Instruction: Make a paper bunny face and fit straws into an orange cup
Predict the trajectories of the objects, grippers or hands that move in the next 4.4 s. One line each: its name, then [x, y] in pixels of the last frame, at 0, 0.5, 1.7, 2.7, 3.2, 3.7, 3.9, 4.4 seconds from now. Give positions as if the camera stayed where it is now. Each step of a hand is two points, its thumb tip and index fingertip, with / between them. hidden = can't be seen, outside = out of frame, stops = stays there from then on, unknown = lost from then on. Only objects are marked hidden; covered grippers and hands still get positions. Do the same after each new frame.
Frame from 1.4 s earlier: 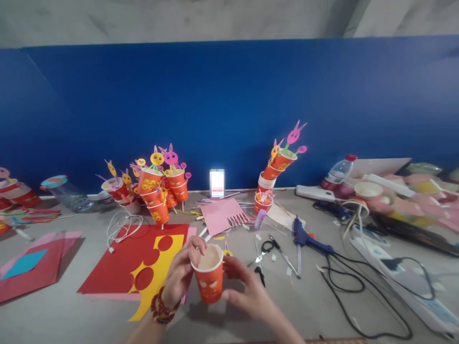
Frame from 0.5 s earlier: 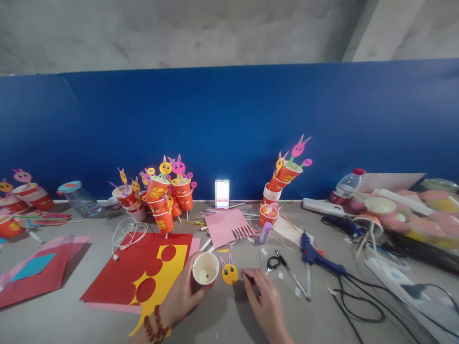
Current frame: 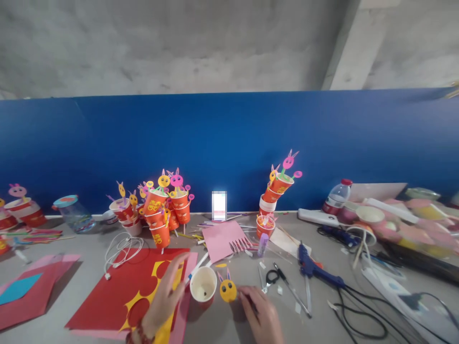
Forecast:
pink paper sheet with fringed edge: [225, 240] [229, 239] [163, 304] [180, 273] stops
whitish straw: hidden hidden hidden hidden hidden [231, 218] [224, 222] [221, 245]
left hand: [183, 276]/[187, 254] [213, 245]/[219, 244] [173, 259]/[183, 251] [220, 226]/[220, 220] unknown
right hand: [243, 293]/[235, 292] [243, 291]/[236, 293] [241, 290]/[241, 303] unknown

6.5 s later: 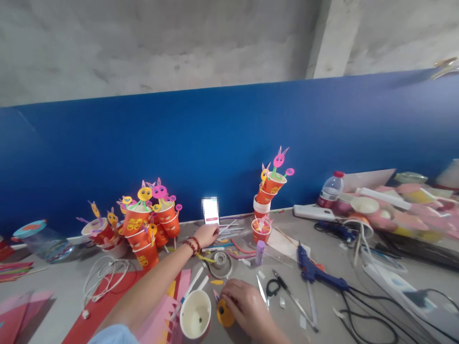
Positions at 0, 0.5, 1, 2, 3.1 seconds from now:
light blue straw: [226, 227] [209, 253] outside [237, 312] [247, 335]
left hand: [222, 236]/[221, 230] [206, 254]/[211, 246] outside [231, 318]/[241, 332] [189, 312]/[200, 317]
right hand: [226, 295]/[222, 305] [227, 287]/[222, 288] [239, 298]/[239, 309] [236, 284]/[241, 306] [225, 240]/[223, 240]

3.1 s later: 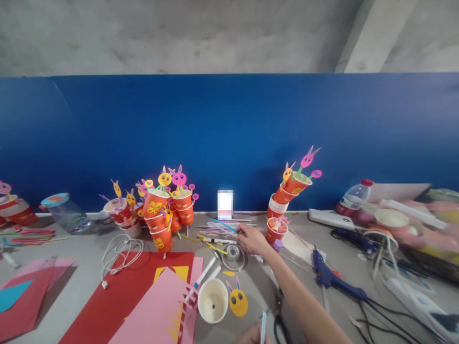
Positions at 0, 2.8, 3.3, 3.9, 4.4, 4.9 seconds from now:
light blue straw: [263, 328] hidden [224, 316] [229, 328] stops
purple straws: hidden [247, 275] [245, 311] [243, 315] [249, 319] [253, 329]
right hand: [239, 235]/[236, 234] [252, 299]/[257, 299] outside/[251, 339] outside/[257, 341] [247, 292]/[244, 296] [245, 298]/[249, 306]

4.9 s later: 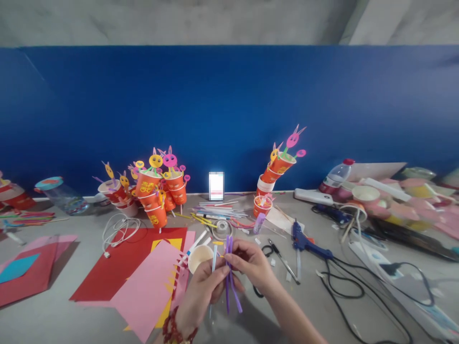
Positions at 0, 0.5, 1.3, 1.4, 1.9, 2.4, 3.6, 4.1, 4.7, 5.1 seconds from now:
light blue straw: [213, 275] [182, 256] [186, 256] [185, 257] [191, 260] [186, 262] [208, 268] [206, 270] [199, 272] [195, 267]
purple straws: [231, 275] [189, 242] [194, 243] [194, 243] [203, 248] [192, 246] [219, 273] [219, 277] [212, 265] [216, 261]
single purple straw: hidden hidden hidden hidden [224, 303] [213, 339] [217, 275] [217, 275] [203, 261] [198, 271]
left hand: [230, 263]/[234, 277] [187, 239]/[192, 237] [193, 239]/[198, 238] [193, 239]/[198, 239] [203, 244]/[208, 243] [193, 245]/[199, 245] [224, 264]/[224, 279] [222, 263]/[223, 274] [213, 261]/[217, 272] [213, 266]/[213, 277]
right hand: [225, 254]/[229, 260] [227, 208]/[228, 208] [230, 189]/[233, 185] [229, 186]/[232, 182] [228, 247]/[233, 255] [235, 294]/[234, 292] [226, 254]/[226, 233] [223, 251]/[222, 239] [225, 244]/[224, 241] [233, 255]/[232, 264]

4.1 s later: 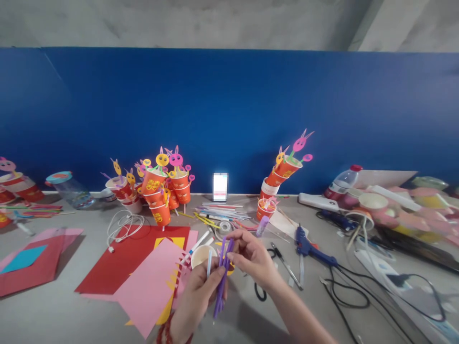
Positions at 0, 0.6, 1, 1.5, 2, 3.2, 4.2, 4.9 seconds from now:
light blue straw: [209, 269] [203, 272] [199, 267] [198, 277] [196, 272] [199, 209] [210, 248] [212, 256]
purple straws: [223, 277] [216, 265] [220, 261] [217, 263] [217, 262] [232, 262] [228, 265] [230, 269]
single purple straw: [220, 275] [206, 261] [202, 271] [202, 272] [201, 274] [191, 207] [192, 221] [192, 221]
left hand: [226, 264]/[227, 275] [217, 262]/[220, 273] [217, 266]/[217, 277] [214, 270]/[215, 279] [214, 264]/[218, 274] [209, 213]/[205, 214] [230, 257]/[224, 265] [228, 260]/[226, 266]
right hand: [227, 252]/[226, 240] [230, 245]/[228, 242] [238, 256]/[236, 265] [240, 244]/[246, 252] [251, 250]/[260, 259] [235, 236]/[242, 248] [229, 241]/[231, 254] [227, 244]/[223, 254]

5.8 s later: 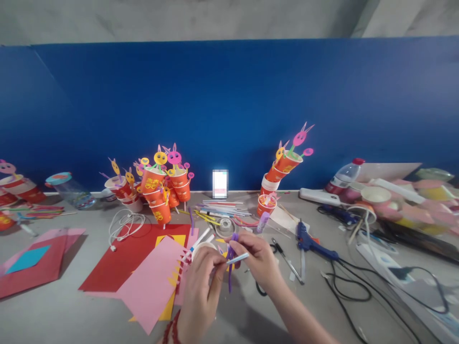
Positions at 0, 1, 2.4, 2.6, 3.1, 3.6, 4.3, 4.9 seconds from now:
light blue straw: [231, 261] [227, 266] [228, 275] [228, 275] [226, 276] [225, 276] [230, 279] [229, 281]
purple straws: [232, 260] [231, 269] [228, 275] [228, 275] [226, 276] [225, 276] [229, 278] [228, 279]
left hand: [223, 266]/[228, 269] [228, 256]/[223, 265] [230, 256]/[225, 257] [230, 258]/[221, 258] [229, 259]/[221, 258] [227, 256]/[220, 259] [226, 255]/[236, 258] [233, 262]/[240, 263]
right hand: [231, 241]/[228, 254] [227, 245]/[228, 263] [226, 250]/[222, 257] [225, 252]/[222, 257] [225, 255]/[220, 255] [222, 253]/[219, 254] [225, 252]/[231, 258] [226, 255]/[228, 259]

